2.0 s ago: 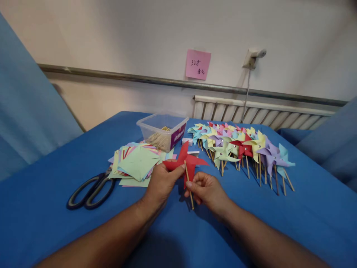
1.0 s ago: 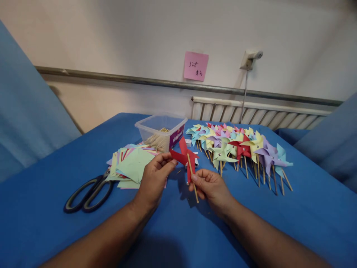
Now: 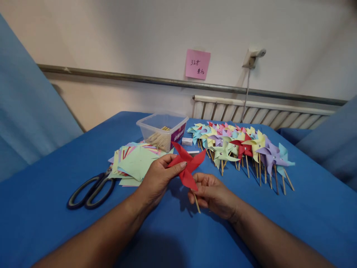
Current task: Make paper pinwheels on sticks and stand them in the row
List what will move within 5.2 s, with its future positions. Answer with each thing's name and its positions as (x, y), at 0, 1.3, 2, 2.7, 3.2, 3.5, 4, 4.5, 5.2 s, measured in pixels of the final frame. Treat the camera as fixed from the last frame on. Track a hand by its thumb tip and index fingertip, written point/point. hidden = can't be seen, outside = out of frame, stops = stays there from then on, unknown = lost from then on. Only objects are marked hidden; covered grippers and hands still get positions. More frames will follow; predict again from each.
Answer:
red paper pinwheel on a stick: (187, 165) (190, 172) (192, 174) (191, 174) (191, 173) (195, 178) (195, 178) (197, 181) (198, 182)
left hand: (186, 163)/(184, 162) (192, 171)/(191, 169) (193, 173)/(194, 171) (192, 175)/(193, 171) (192, 173)/(192, 169) (197, 177)/(190, 177) (199, 179)/(190, 180) (200, 183)/(192, 183) (200, 184)/(193, 184)
right hand: (192, 186)/(192, 189) (193, 178)/(196, 177) (195, 176)/(197, 176) (199, 172)/(201, 173) (202, 170)/(201, 172) (205, 165)/(205, 172) (200, 169)/(201, 175) (204, 166)/(198, 172) (203, 168)/(202, 178)

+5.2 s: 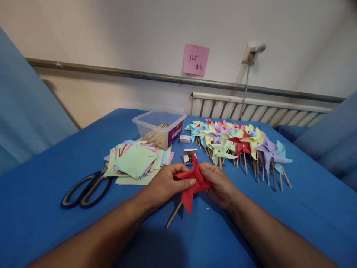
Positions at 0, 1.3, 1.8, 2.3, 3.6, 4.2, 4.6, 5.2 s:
red paper pinwheel on a stick: (195, 180) (184, 164) (185, 160) (184, 158) (185, 169) (185, 168) (186, 168) (178, 160)
left hand: (197, 182)/(190, 182) (185, 163)/(182, 164) (180, 158)/(185, 162) (177, 155)/(182, 159) (188, 167)/(187, 165) (188, 168)/(187, 166) (189, 167)/(189, 167) (180, 158)/(180, 159)
right hand: (201, 166)/(199, 176) (183, 187)/(185, 183) (184, 182)/(187, 184) (190, 176)/(192, 180) (182, 186)/(191, 169) (187, 179)/(190, 174) (186, 182)/(190, 168) (187, 177)/(192, 172)

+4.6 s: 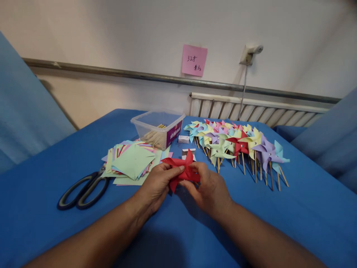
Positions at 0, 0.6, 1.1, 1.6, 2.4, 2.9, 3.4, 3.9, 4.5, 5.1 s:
red paper pinwheel on a stick: (184, 168) (176, 160) (174, 158) (182, 151) (179, 154) (177, 158) (175, 156) (178, 152) (238, 144) (240, 141)
left hand: (186, 167)/(187, 168) (178, 158)/(178, 159) (174, 155)/(174, 156) (175, 157)/(174, 160) (174, 157)/(178, 153) (177, 158)/(177, 155) (177, 156)/(175, 152) (178, 155)/(178, 150) (182, 163)/(186, 161) (187, 169)/(190, 167)
right hand: (184, 182)/(188, 168) (185, 177)/(190, 172) (186, 173)/(184, 180) (186, 171)/(184, 177) (181, 177)/(180, 186) (176, 183)/(178, 190) (173, 186)/(179, 187) (178, 181)/(181, 183) (236, 167)/(236, 173) (241, 163)/(239, 164)

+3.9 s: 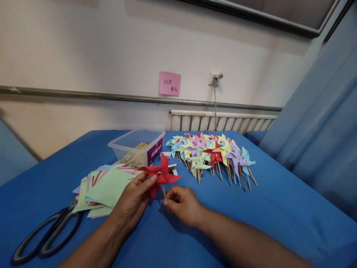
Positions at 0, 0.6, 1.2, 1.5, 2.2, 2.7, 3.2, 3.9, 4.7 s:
red paper pinwheel on a stick: (160, 173) (215, 156) (216, 154) (217, 154) (216, 157) (214, 160) (211, 160) stops
left hand: (159, 177)/(159, 172) (164, 184)/(168, 181) (168, 189)/(172, 187) (169, 190)/(172, 187) (172, 192)/(175, 191) (173, 195)/(177, 193) (175, 199)/(178, 197) (176, 202)/(179, 199) (177, 202)/(179, 200)
right hand: (162, 202)/(166, 204) (216, 178)/(217, 183) (220, 173)/(218, 175) (220, 174)/(220, 177) (221, 178)/(220, 182) (220, 179)/(219, 182) (216, 179)/(215, 182) (216, 178)/(215, 183) (215, 179)/(215, 185)

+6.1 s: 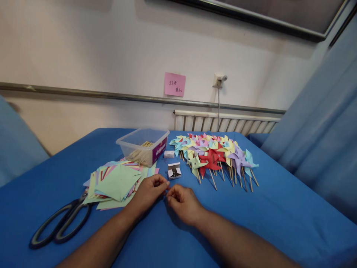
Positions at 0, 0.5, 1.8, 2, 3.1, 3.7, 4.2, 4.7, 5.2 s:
light green slit paper square: (119, 181) (119, 181) (119, 181) (119, 181) (119, 181) (127, 178) (126, 176) (127, 173) (121, 163)
left hand: (171, 183)/(167, 189) (164, 178)/(161, 181) (136, 180)/(133, 166) (133, 178)/(132, 167) (137, 179)/(133, 168) (137, 176)/(133, 179) (130, 178)/(132, 174) (119, 183)/(128, 169) (120, 167)/(121, 156)
right hand: (169, 198)/(167, 199) (168, 204)/(167, 204) (169, 208)/(168, 210) (169, 208)/(168, 209) (169, 210)/(167, 210) stops

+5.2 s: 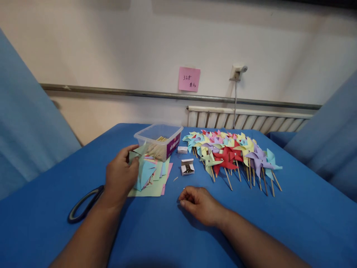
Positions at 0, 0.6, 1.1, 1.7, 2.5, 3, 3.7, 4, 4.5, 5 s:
light green slit paper square: (138, 153) (195, 183) (191, 182) (190, 181) (191, 185) (188, 192) (192, 177) (188, 184) (185, 184) (175, 174)
left hand: (137, 158)/(138, 147) (180, 193)/(194, 180) (180, 185)/(184, 165) (184, 175)/(181, 178) (190, 184)/(190, 185) (187, 179)/(182, 183) (187, 180)/(187, 182) (183, 174)/(189, 173) (187, 180)/(190, 176) (180, 171)/(182, 165)
right hand: (182, 203)/(180, 205) (210, 163)/(189, 177) (198, 173)/(199, 175) (196, 174)/(194, 172) (194, 176)/(193, 174) (189, 182)/(189, 179) (201, 169)/(203, 173) (196, 174)/(198, 179) (196, 173)/(197, 181) (194, 191)/(183, 181)

